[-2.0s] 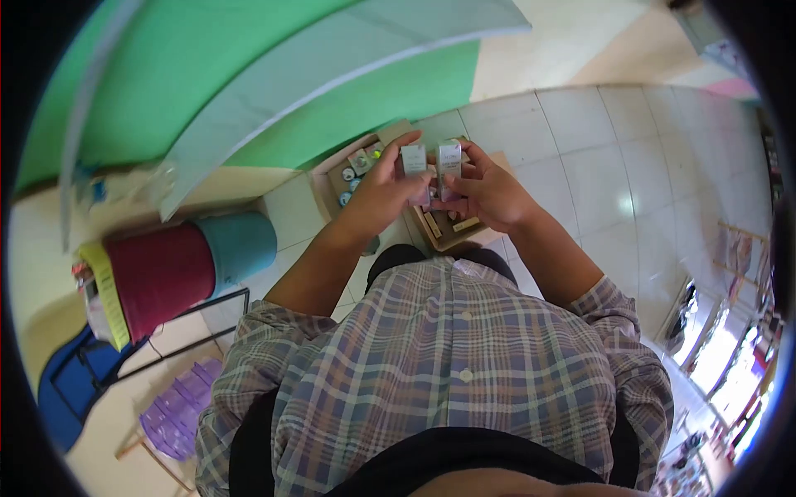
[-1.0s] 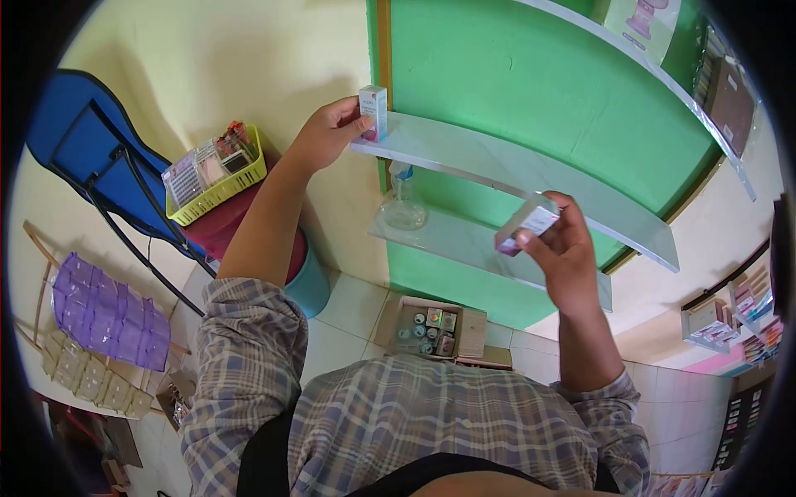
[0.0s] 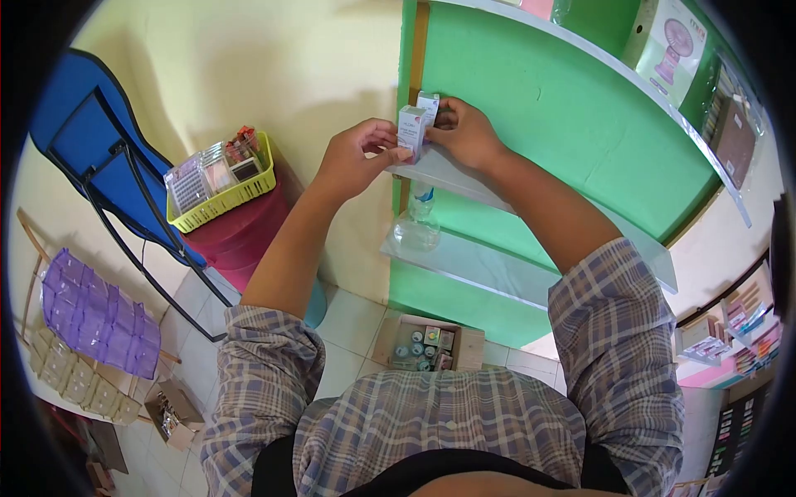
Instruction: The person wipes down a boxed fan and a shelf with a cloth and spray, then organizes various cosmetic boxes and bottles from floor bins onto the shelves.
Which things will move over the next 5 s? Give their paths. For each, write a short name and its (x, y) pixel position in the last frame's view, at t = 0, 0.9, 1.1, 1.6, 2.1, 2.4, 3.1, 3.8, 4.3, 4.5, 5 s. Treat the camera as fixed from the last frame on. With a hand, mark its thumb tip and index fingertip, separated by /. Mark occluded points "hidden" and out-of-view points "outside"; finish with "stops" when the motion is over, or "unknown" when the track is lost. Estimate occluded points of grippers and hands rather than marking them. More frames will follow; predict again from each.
white and pink serum box: (410, 133) (423, 133) (426, 133) (429, 133) (432, 133) (435, 133) (439, 132) stops
left hand: (407, 154)/(399, 139) (417, 157)/(410, 141) (419, 157)/(411, 141) (418, 156)/(411, 137) (423, 159)/(419, 141) (425, 157)/(420, 141) (425, 158)/(425, 140) (403, 144)/(396, 123) (417, 331)/(412, 323) (434, 376)/(433, 368) (425, 400)/(431, 402)
right hand: (423, 132)/(429, 110) (426, 140)/(428, 118) (427, 141)/(430, 118) (427, 143)/(433, 118) (431, 142)/(435, 118) (432, 142)/(437, 118) (430, 143)/(435, 120) (454, 145)/(460, 117) (579, 358)/(566, 351) (524, 394)/(517, 394) (451, 394)/(453, 392)

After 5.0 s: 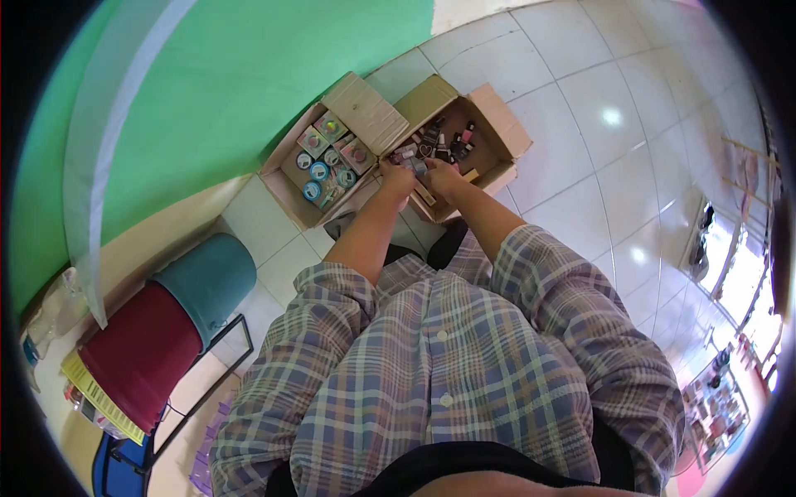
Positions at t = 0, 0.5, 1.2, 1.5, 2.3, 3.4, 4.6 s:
white and pink serum box: hidden hidden (417, 160) (413, 156) (66, 307) (68, 388) (127, 468)
left hand: (406, 181)/(414, 176) (415, 171)/(420, 170) (426, 171)/(428, 171) (420, 162)/(420, 165) (159, 229)/(151, 125) (69, 327)/(57, 322) (115, 404)/(96, 411)
right hand: (418, 172)/(420, 162) (412, 180)/(432, 153) (425, 173)/(443, 157) (426, 172)/(427, 160) unknown

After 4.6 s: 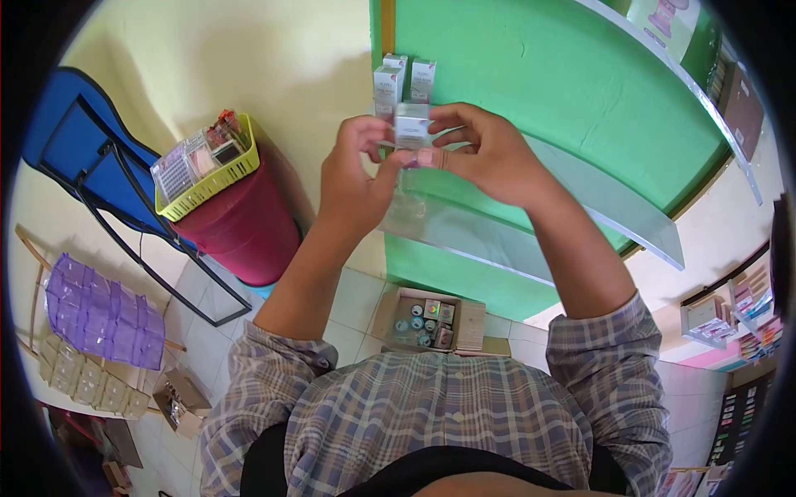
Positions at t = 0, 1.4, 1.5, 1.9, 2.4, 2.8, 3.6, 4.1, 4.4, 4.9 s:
white and pink serum box: (387, 92) (396, 94) (395, 94) (398, 96) (449, 162) stops
white and pink serum box: (412, 133) (423, 98) (424, 98) (423, 98) (402, 128) stops
left hand: (408, 151)/(381, 122) (391, 121)/(391, 110) (392, 121)/(389, 112) (379, 115)/(379, 106) (315, 120)/(320, 119) (341, 310)/(336, 322) (428, 356)/(421, 354) (435, 380)/(434, 370) (460, 384)/(469, 376) (454, 379)/(456, 376)
right hand: (428, 149)/(436, 123) (416, 130)/(430, 110) (417, 129)/(430, 109) (423, 133)/(433, 112) (538, 231)/(536, 214) (540, 392)/(547, 390) (493, 417)/(497, 423) (458, 403)/(469, 396) (453, 410)/(469, 390) (456, 402)/(472, 380)

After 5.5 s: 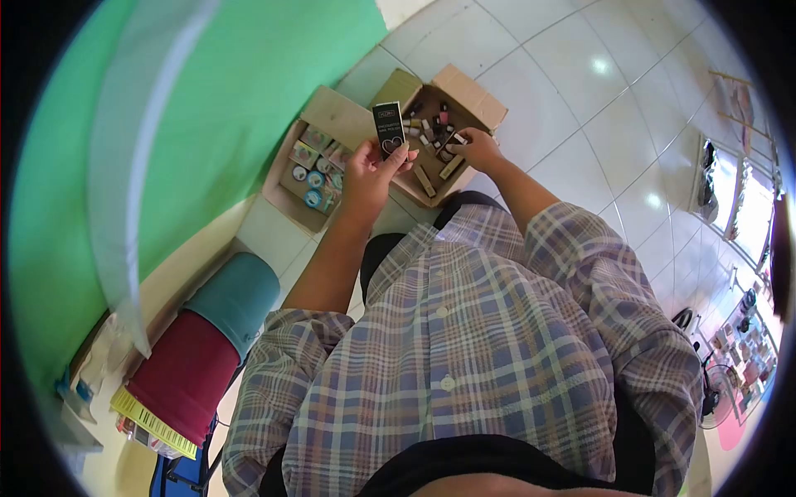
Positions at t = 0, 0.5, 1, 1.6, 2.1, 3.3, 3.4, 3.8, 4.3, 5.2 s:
black nail polish box: (389, 129) (291, 166) (223, 214) hidden hidden hidden hidden hidden hidden hidden
black nail polish box: (453, 145) (381, 159) outside hidden hidden hidden hidden hidden hidden hidden
left hand: (404, 149)/(400, 142) (315, 172)/(316, 137) (305, 214)/(274, 126) unknown
right hand: (455, 148)/(460, 137) (397, 105)/(364, 99) (456, 127)/(354, 14) unknown

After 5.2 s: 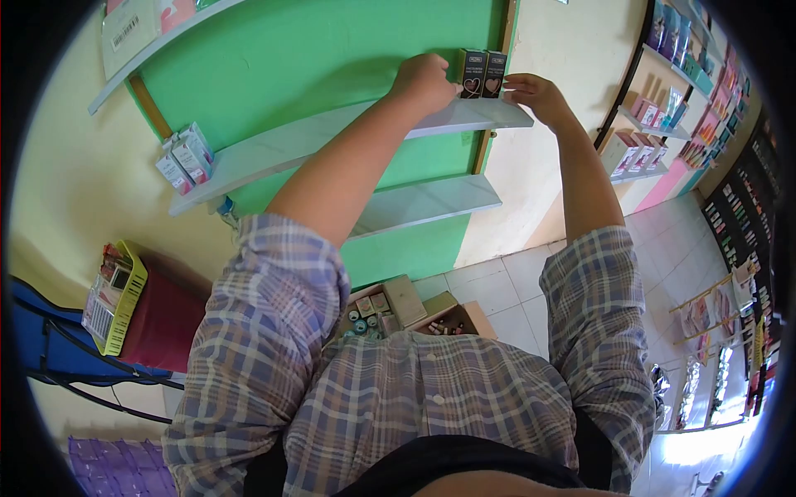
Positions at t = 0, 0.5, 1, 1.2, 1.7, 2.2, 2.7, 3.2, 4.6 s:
black nail polish box: hidden hidden (433, 361) (433, 361) (434, 343) (436, 321) (465, 248) (432, 235) (461, 206)
black nail polish box: hidden hidden (457, 358) (459, 355) (467, 346) (475, 335) (502, 247) (513, 239) (487, 213)
left hand: (454, 94)/(440, 74) (399, 295)/(399, 287) (380, 362)/(379, 359) (421, 362)/(420, 357) (433, 376)/(434, 368) (431, 319)/(433, 312) (462, 243)/(460, 216) (421, 230)/(430, 212) (424, 152)/(456, 159)
right hand: (506, 93)/(505, 80) (563, 266)/(557, 269) (469, 367)/(471, 370) (447, 363)/(451, 360) (449, 380)/(451, 370) (483, 323)/(466, 334) (502, 252)/(491, 241) (527, 224)/(510, 210) (511, 216)/(469, 198)

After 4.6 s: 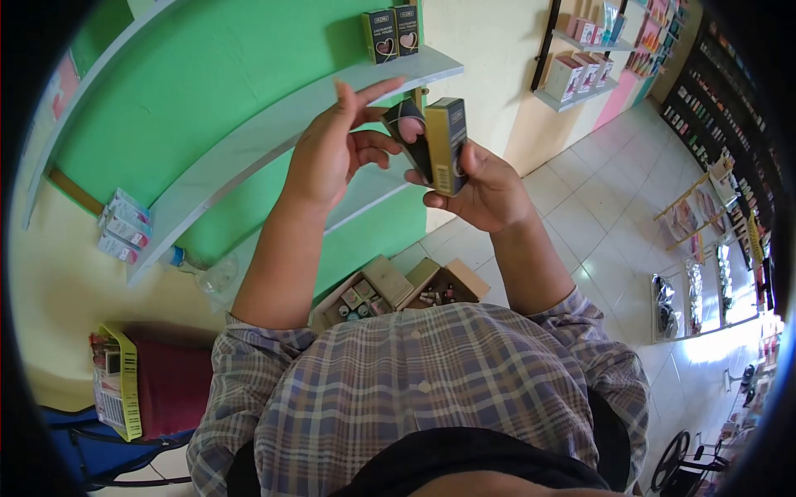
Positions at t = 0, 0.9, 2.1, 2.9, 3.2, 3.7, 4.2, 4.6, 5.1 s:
black nail polish box: (412, 139) (419, 165) (414, 33) (413, 29) (415, 30) (406, 31) (400, 33) (401, 24) (401, 24)
black nail polish box: (446, 145) (403, 140) (372, 35) (376, 34) (376, 34) (365, 36) (359, 40) (358, 32) (358, 32)
left hand: (354, 84)/(398, 90) (390, 125)/(381, 114) (379, 57)/(363, 56) (393, 70)/(371, 57) (391, 71)/(371, 63) (390, 71)/(370, 66) (390, 78)/(370, 68) (379, 84)/(356, 70) (316, 297)/(304, 301)
right hand: (473, 140)/(421, 131) (454, 119)/(410, 139) (408, 51)/(406, 37) (419, 59)/(411, 44) (422, 66)/(415, 51) (420, 69)/(413, 53) (423, 69)/(413, 53) (437, 63)/(430, 37) (503, 272)/(512, 259)

